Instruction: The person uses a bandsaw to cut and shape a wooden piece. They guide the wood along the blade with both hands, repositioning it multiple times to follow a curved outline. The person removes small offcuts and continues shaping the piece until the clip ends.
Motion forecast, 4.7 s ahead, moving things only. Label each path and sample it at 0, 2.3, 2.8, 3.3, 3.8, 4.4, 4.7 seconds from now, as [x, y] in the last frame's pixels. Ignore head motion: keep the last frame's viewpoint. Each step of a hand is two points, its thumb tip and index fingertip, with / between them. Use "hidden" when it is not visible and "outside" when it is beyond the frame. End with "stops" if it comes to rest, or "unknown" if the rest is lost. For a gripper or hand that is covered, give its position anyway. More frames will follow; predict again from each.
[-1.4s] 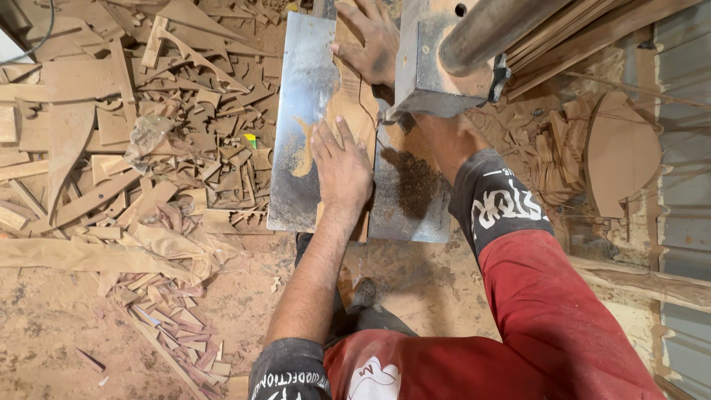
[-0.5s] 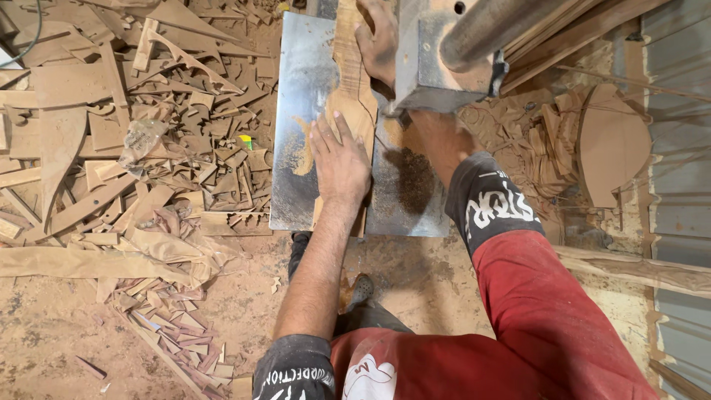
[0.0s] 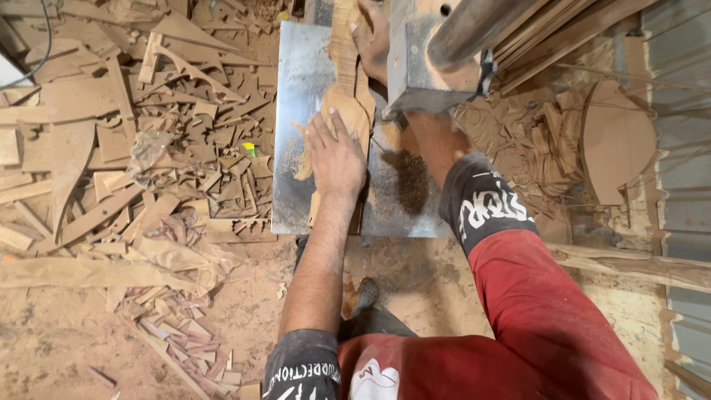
long curvy wooden workpiece: [347, 100] hidden [330, 159] [348, 187] [360, 171] [368, 159] [369, 156]
thin wavy wooden strip: [364, 96] outside hidden hidden hidden hidden hidden
right hand: [339, 5]/outside outside outside [405, 302]/[427, 266] [386, 241]/[405, 209] [406, 205]/[413, 182] [408, 198]/[414, 175]

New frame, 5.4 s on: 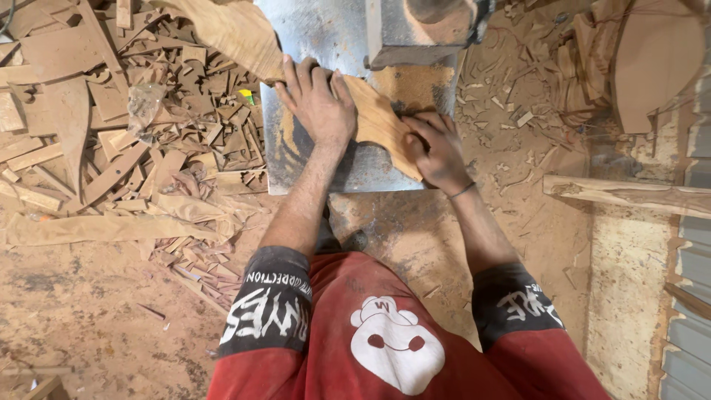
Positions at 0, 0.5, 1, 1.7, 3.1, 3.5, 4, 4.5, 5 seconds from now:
long curvy wooden workpiece: [362, 107] [363, 107] [370, 108] [364, 106] [357, 100] [356, 99] [354, 95] stops
left hand: [335, 73]/[329, 76] [330, 70]/[322, 67] [335, 84]/[324, 77] [338, 67]/[330, 66] [337, 49]/[331, 33] [334, 46]/[326, 27] [333, 38]/[327, 21] [333, 33]/[327, 16] [333, 39]/[324, 20]
right hand: [410, 136]/[407, 120] [407, 123]/[402, 117] [412, 121]/[409, 116] [403, 129]/[399, 126] [396, 133]/[388, 120] [394, 132]/[387, 117] [389, 127]/[382, 114] [388, 124]/[380, 110] [396, 120]/[389, 107]

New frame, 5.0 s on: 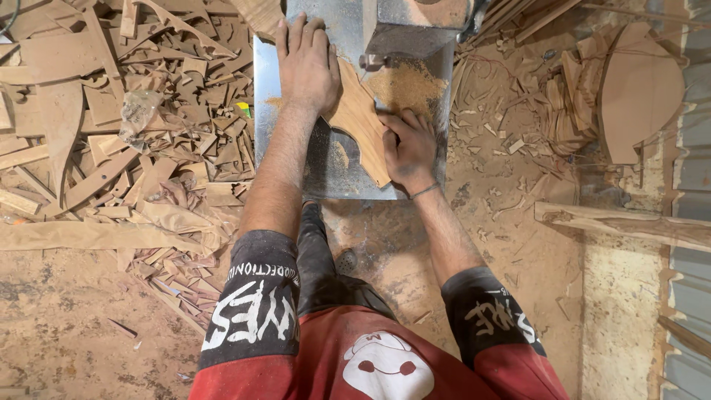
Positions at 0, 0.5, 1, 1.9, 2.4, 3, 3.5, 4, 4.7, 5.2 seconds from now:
left hand: [328, 49]/[320, 31] [325, 47]/[317, 29] [324, 48]/[315, 38] [320, 43]/[312, 37] [318, 39]/[310, 31] [316, 39]/[310, 33] [314, 50]/[302, 40] [311, 49]/[300, 42] [310, 44]/[299, 37] [312, 40]/[302, 32]
right hand: [388, 131]/[382, 118] [389, 128]/[380, 114] [396, 119]/[384, 110] [396, 108]/[385, 102] [394, 109]/[384, 103] [398, 108]/[387, 101] [403, 99]/[392, 95] [400, 95]/[391, 90] [395, 99]/[386, 93] [392, 102]/[383, 96]

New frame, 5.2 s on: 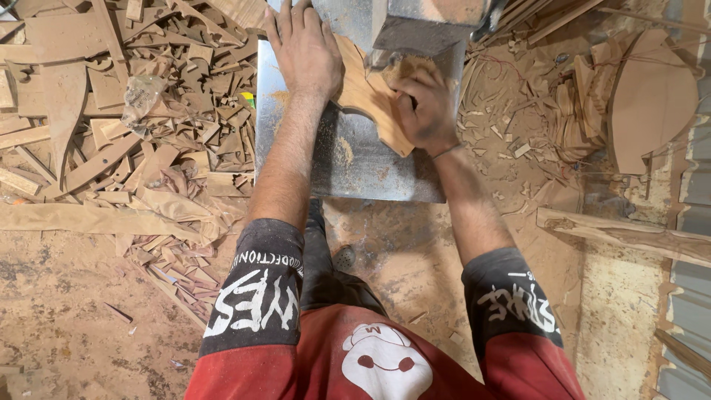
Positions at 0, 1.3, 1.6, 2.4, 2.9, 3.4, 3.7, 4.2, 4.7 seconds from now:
long curvy wooden workpiece: [353, 80] [356, 79] [356, 76] [355, 70] [354, 69] [345, 37] stops
left hand: [324, 25]/[314, 16] [352, 13]/[349, 15] [352, 12]/[348, 13] [354, 6]/[351, 13] [363, 0]/[353, 8] [340, 77]/[318, 47] [348, 96]/[328, 72] [347, 89]/[329, 67] [347, 82]/[327, 56]
right hand: [403, 93]/[393, 87] [387, 117]/[382, 105] [388, 115]/[382, 104] [390, 110]/[385, 102] [384, 111]/[380, 103] [384, 114]/[382, 102] [389, 108]/[382, 103] [391, 102]/[384, 98] [387, 102]/[382, 93]

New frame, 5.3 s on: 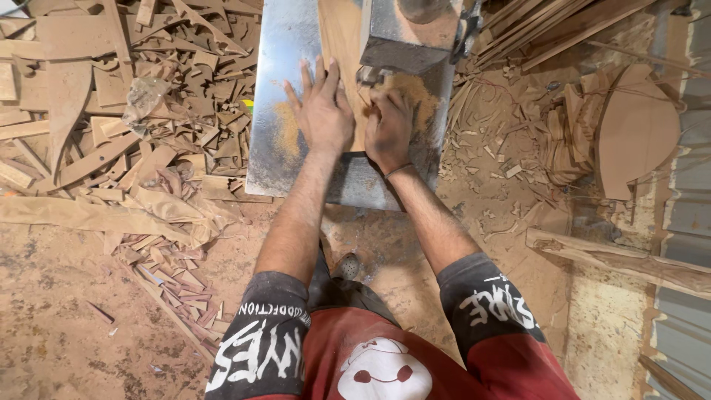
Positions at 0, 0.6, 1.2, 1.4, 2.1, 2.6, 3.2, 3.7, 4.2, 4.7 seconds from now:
long curvy wooden workpiece: [341, 42] [342, 40] [343, 39] [343, 38] [343, 35] [344, 36] [346, 32] [347, 32] [346, 16] [349, 16]
left hand: [340, 84]/[333, 57] [340, 84]/[333, 55] [338, 78]/[332, 51] [338, 76]/[331, 49] [338, 71]/[330, 45] [337, 68]/[328, 41] [337, 61]/[329, 35] [337, 59]/[329, 31] [339, 57]/[333, 31] [341, 57]/[336, 31]
right hand: [377, 109]/[370, 95] [377, 106]/[371, 93] [379, 104]/[371, 92] [377, 103]/[371, 92] [378, 97]/[370, 88] [379, 95]/[365, 75] [379, 86]/[366, 71] [378, 88]/[372, 76] stops

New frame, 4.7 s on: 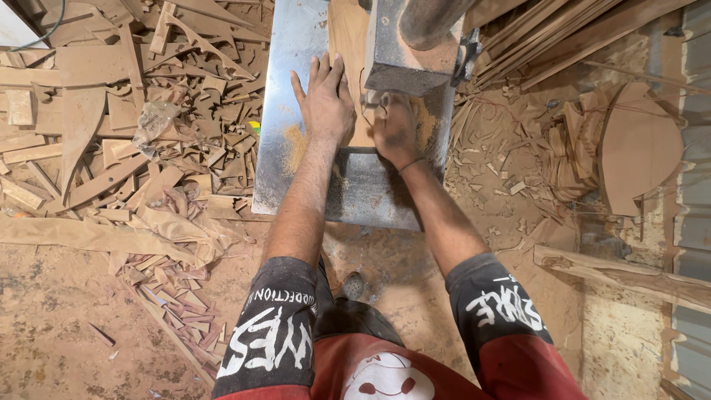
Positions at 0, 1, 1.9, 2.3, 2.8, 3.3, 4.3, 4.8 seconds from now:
long curvy wooden workpiece: [349, 42] [355, 47] [367, 64] [363, 84] [364, 87] [366, 88] stops
left hand: [341, 81]/[337, 56] [345, 80]/[343, 57] [335, 88]/[326, 77] [332, 88]/[326, 77] [334, 79]/[330, 72] [336, 73]/[333, 67] [345, 65]/[338, 64] [346, 63]/[337, 60]
right hand: [380, 110]/[374, 100] [378, 111]/[372, 107] [367, 60]/[351, 44] [366, 57]/[351, 48] [374, 54]/[360, 43] [376, 52]/[366, 44] [381, 51]/[375, 38] [381, 49]/[375, 37]

